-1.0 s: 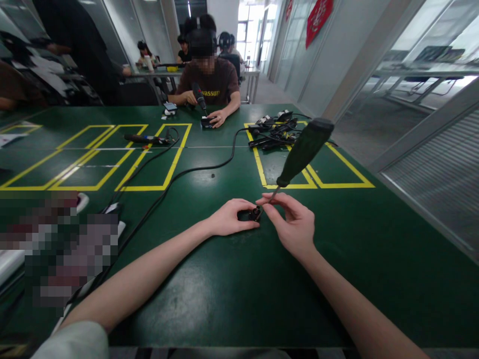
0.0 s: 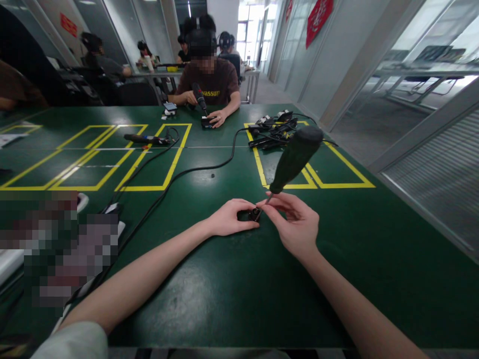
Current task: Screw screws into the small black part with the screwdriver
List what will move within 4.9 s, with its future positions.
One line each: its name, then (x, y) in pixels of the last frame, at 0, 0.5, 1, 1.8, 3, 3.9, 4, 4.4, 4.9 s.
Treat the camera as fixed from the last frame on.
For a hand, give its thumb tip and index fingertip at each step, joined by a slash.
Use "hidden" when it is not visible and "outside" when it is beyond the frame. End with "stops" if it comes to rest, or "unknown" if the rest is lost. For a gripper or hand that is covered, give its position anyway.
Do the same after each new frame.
dark green-handled screwdriver: (288, 167) (293, 163) (279, 164) (295, 169) (299, 164) (295, 168) (294, 166) stops
right hand: (262, 207)/(264, 197) (263, 205)/(265, 200) (262, 207)/(262, 202) (262, 206)/(262, 206) (266, 204)/(263, 202) (261, 206)/(260, 208) (262, 205)/(260, 207) (265, 204)/(261, 203) (266, 203)/(266, 196)

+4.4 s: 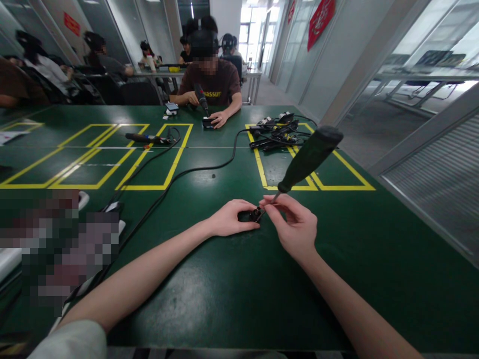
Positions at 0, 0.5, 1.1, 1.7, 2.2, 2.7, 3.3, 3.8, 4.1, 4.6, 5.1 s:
dark green-handled screwdriver: (300, 166) (297, 164) (297, 164) (292, 161) (288, 164) (287, 163) (299, 163) (303, 164) (306, 173) (292, 161) (299, 160)
right hand: (266, 205)/(262, 204) (267, 204)/(267, 197) (265, 203)/(268, 200) (270, 195)/(281, 188) (265, 193)/(274, 175) (265, 189)/(263, 181) (286, 171)/(264, 188) (277, 162)/(292, 158) (308, 140)/(298, 175) (387, 71)/(289, 165) (356, 47)/(308, 151)

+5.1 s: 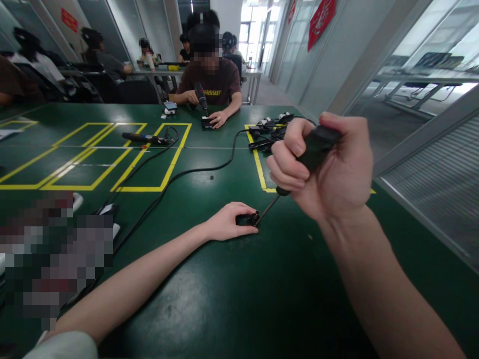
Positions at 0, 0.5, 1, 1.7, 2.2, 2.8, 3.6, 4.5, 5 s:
dark green-handled screwdriver: (301, 167) (297, 167) (296, 165) (289, 166) (292, 170) (286, 170) (283, 167) (285, 165) (281, 169)
left hand: (260, 233)/(260, 224) (260, 233)/(259, 223) (259, 232)/(259, 224) (260, 233)/(259, 224) (259, 233)/(260, 220) (259, 234)/(257, 218) (259, 233)/(255, 219) stops
right hand: (367, 45)/(311, 158) (331, 75)/(306, 155) (357, 65)/(302, 158) (336, 72)/(294, 141) (344, 86)/(305, 147) (307, 111)/(295, 140) (347, 68)/(284, 138) (313, 70)/(286, 154) (336, 66)/(289, 161)

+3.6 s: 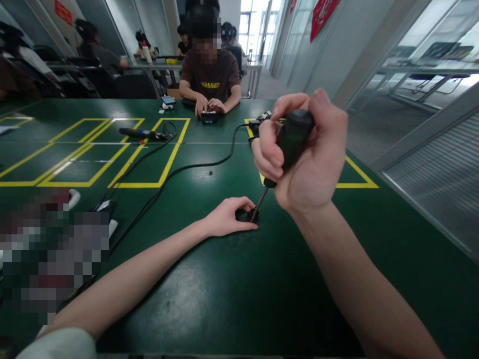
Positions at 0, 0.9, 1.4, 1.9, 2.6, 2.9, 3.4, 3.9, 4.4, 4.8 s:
dark green-handled screwdriver: (283, 158) (285, 156) (281, 160) (286, 161) (291, 166) (272, 154) (272, 162) (283, 160) (290, 158) (286, 168)
right hand: (357, 39)/(284, 126) (317, 47)/(286, 144) (344, 37)/(289, 151) unknown

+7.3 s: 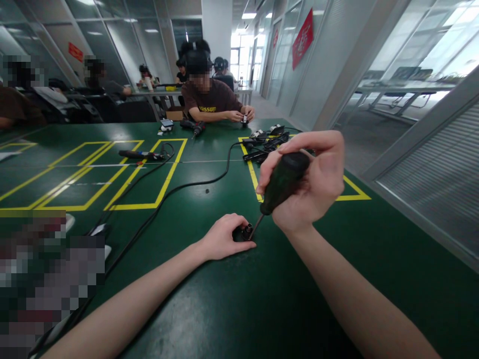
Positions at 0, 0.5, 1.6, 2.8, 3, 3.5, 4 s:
dark green-handled screwdriver: (278, 188) (275, 184) (274, 186) (273, 182) (278, 184) (273, 182) (271, 181)
right hand: (293, 146)/(281, 154) (289, 148)/(274, 157) (264, 155)/(263, 156) (300, 132)/(276, 154) (304, 135)/(280, 155) (310, 120)/(278, 155) (355, 103)/(268, 150)

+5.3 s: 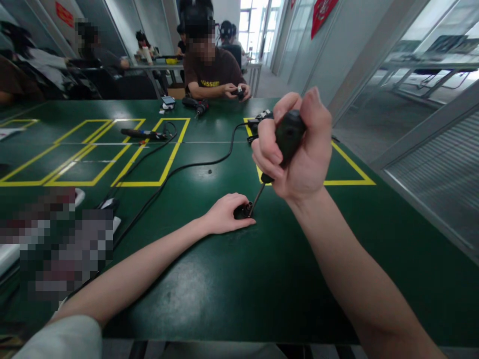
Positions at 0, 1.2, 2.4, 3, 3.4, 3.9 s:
right hand: (360, 43)/(280, 124) (317, 66)/(289, 147) (288, 74)/(282, 129) (275, 83)/(284, 144) (304, 43)/(278, 139) (275, 72)/(276, 139)

